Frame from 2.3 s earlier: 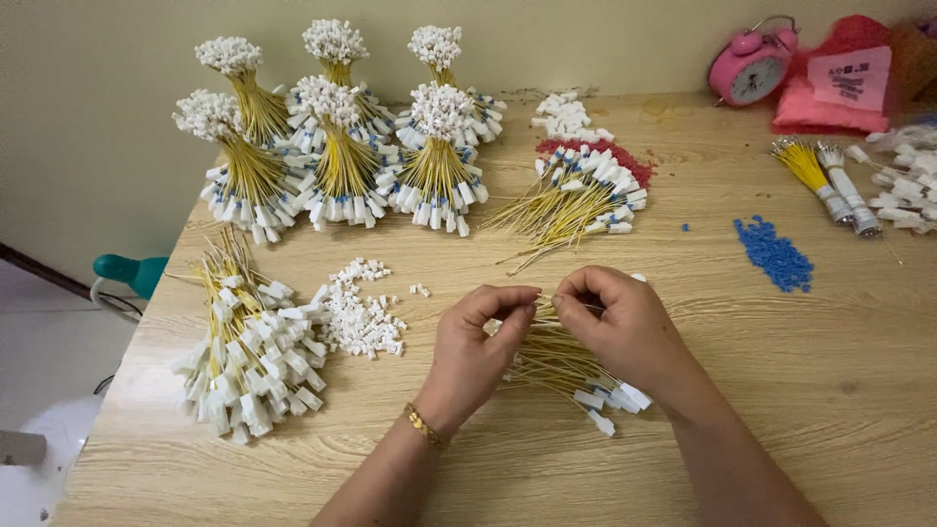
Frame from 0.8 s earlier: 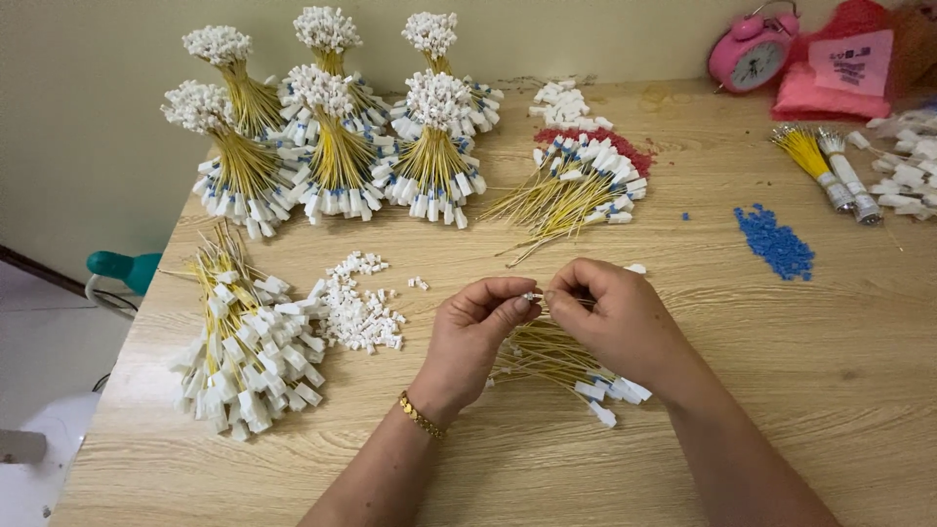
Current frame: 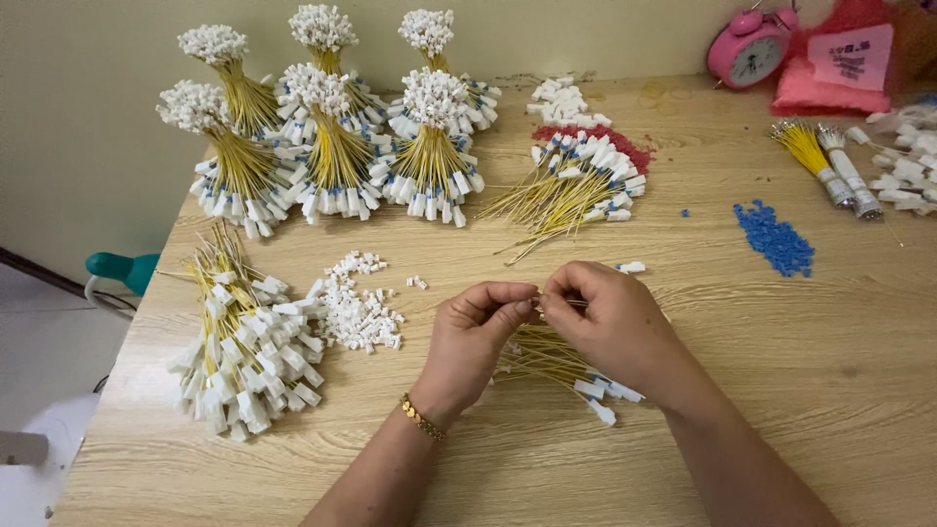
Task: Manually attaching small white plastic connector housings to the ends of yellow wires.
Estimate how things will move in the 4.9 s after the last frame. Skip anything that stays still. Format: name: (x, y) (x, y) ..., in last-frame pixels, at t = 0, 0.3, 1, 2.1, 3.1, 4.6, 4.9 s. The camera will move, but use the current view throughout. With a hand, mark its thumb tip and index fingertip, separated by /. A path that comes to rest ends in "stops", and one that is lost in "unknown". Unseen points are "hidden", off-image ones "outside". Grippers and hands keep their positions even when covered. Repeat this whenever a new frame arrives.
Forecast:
yellow wire with white and blue connector: hidden hidden (567, 229) (590, 288) (581, 299) (581, 294) (588, 291)
left hand: (524, 306)/(531, 292) (526, 307)/(531, 296) (526, 313)/(528, 298) (520, 307)/(528, 307) (503, 289)/(518, 288) (425, 289)/(418, 272) (437, 281)/(434, 276)
right hand: (545, 300)/(550, 307) (543, 305)/(550, 303) (613, 229)/(617, 215) (659, 296)/(666, 280) (551, 299)/(555, 298) (543, 293)/(547, 298) (551, 289)/(548, 294)

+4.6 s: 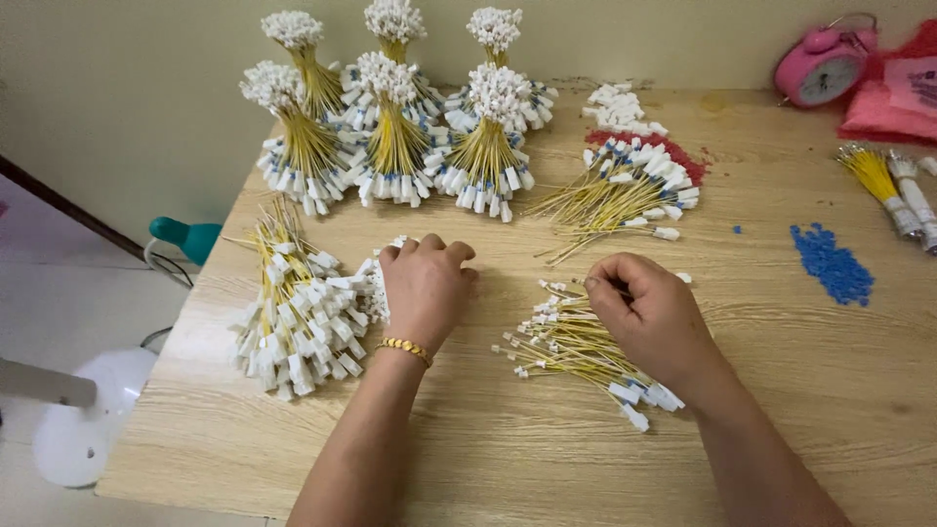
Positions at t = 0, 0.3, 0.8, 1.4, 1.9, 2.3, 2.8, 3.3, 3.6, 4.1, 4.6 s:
left hand: (470, 274)/(465, 257) (485, 267)/(482, 262) (564, 289)/(581, 275) (562, 291)/(575, 283) (568, 293)/(576, 298) (569, 295)/(579, 294) (565, 295)/(579, 283) (567, 297)/(584, 291) (563, 295)/(580, 286) (563, 294)/(579, 286) (569, 299)/(582, 290)
right hand: (592, 286)/(594, 292) (601, 283)/(597, 288) (606, 291)/(607, 298) (596, 296)/(595, 299) (594, 297)/(595, 299) (595, 294)/(595, 300) (599, 298)/(604, 304) (598, 305)/(607, 302) (600, 301)/(606, 301) (596, 304)/(606, 303) (591, 298)/(599, 300)

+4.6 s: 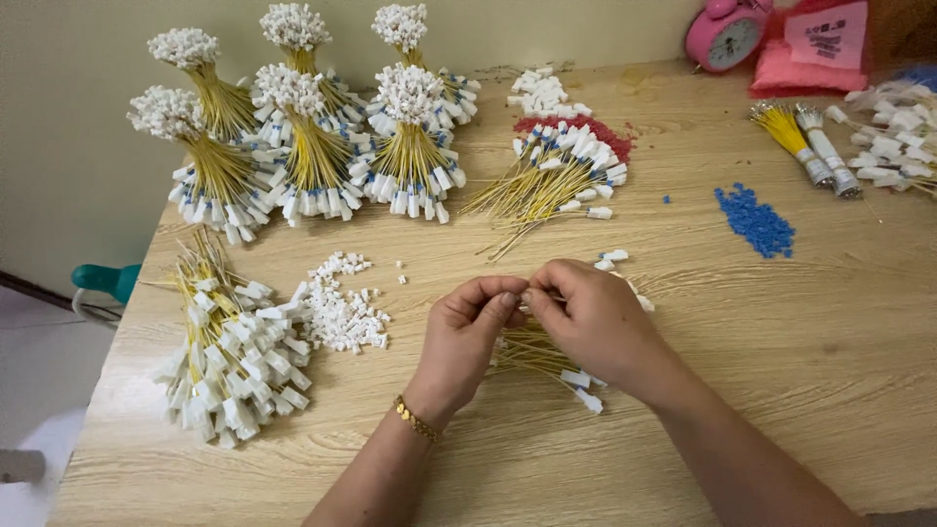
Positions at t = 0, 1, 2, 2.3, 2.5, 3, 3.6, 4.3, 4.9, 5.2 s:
yellow wire with white and blue connector: (549, 218) (542, 225) (555, 283) (539, 300) (551, 305) (557, 304) (560, 305) (569, 302) stops
small white connector housing: (521, 300) (495, 287) hidden hidden hidden hidden hidden hidden hidden hidden
small white connector housing: hidden hidden hidden hidden hidden hidden hidden hidden (461, 284) (511, 304)
left hand: (510, 298)/(522, 288) (505, 312)/(512, 301) (498, 301)/(503, 300) (503, 314)/(506, 311) (502, 317)/(508, 312) (500, 313)/(511, 308) (495, 308)/(506, 300) (394, 276)/(386, 277) (458, 292)/(454, 287) (502, 313)/(507, 297)
right hand: (528, 296)/(537, 296) (599, 226)/(607, 219) (629, 282)/(635, 274) (537, 313)/(537, 282) (518, 319)/(518, 307) (531, 310)/(535, 313) (532, 309)/(532, 313) (538, 312)/(542, 313) stops

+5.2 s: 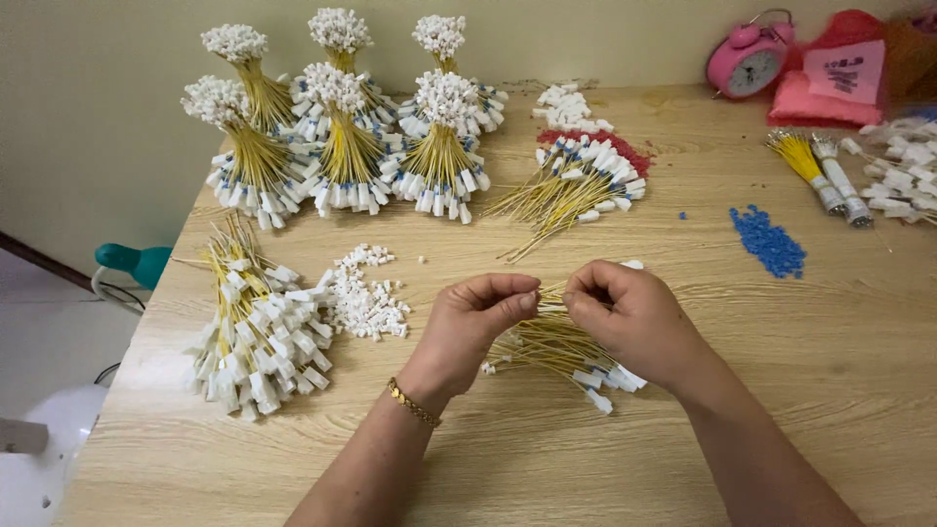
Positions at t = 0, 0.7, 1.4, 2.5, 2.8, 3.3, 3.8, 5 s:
yellow wire with white and blue connector: hidden hidden hidden (558, 289) (571, 291) (581, 298) stops
left hand: (529, 300)/(534, 286) (527, 304)/(536, 290) (534, 306)/(539, 296) (571, 298)/(566, 261) (539, 305)/(540, 307) (531, 299)/(530, 297) (529, 299)/(535, 289) (535, 299)/(541, 292)
right hand: (570, 301)/(569, 306) (560, 310)/(566, 309) (551, 303)/(556, 309) (608, 292)/(611, 275) (630, 304)/(636, 284) (544, 302)/(544, 291) (556, 305)/(557, 296) (556, 307)/(557, 299)

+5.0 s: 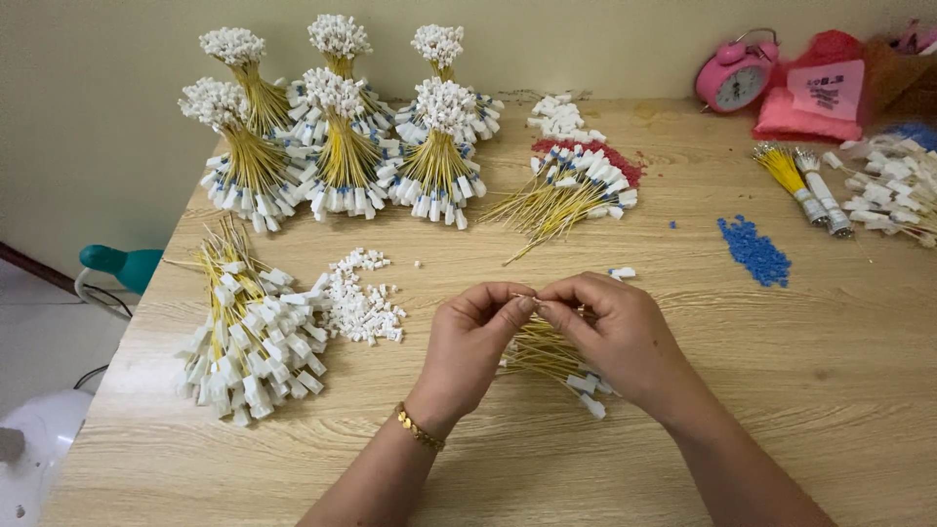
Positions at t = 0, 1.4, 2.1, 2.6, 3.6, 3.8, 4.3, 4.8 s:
yellow wire with white and blue connector: (571, 305) (579, 305) (577, 306) (573, 306) (570, 305) (571, 302) (581, 296) (585, 284)
left hand: (524, 302)/(530, 296) (509, 299)/(526, 296) (522, 304)/(530, 306) (517, 303)/(528, 310) (510, 299)/(521, 309) (511, 299)/(519, 304) (420, 271)/(412, 270) (507, 271)/(513, 271)
right hand: (544, 310)/(545, 302) (554, 307)/(550, 309) (552, 312)/(550, 312) (545, 310)/(544, 312) (539, 305)/(537, 310) (544, 304)/(542, 305) (546, 298)/(544, 303) (555, 284)/(551, 291)

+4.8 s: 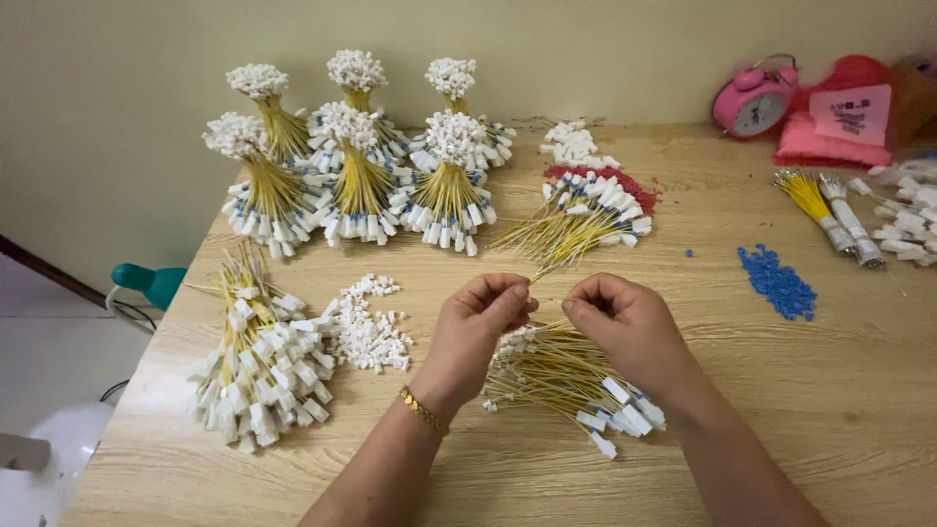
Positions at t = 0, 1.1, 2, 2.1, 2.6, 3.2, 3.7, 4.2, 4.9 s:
yellow wire with white and blue connector: (600, 306) (593, 313) (593, 311) (593, 312) (590, 312) (591, 314) (586, 317) (586, 315) (578, 308)
small white connector housing: (527, 290) (545, 307) (546, 306) (547, 306) (546, 308) (544, 309) (543, 308) (545, 308) hidden
left hand: (521, 292)/(527, 292) (531, 301)/(543, 299) (532, 305)/(543, 300) (533, 304)/(544, 299) (535, 306)/(545, 302) (536, 311)/(544, 302) stops
right hand: (569, 306)/(566, 312) (562, 316)/(566, 317) (563, 311)/(563, 314) (565, 314)/(567, 316) (561, 313)/(563, 316) (561, 314)/(564, 313) (556, 314)/(555, 314) (555, 312)/(554, 314) (588, 214)/(587, 198)

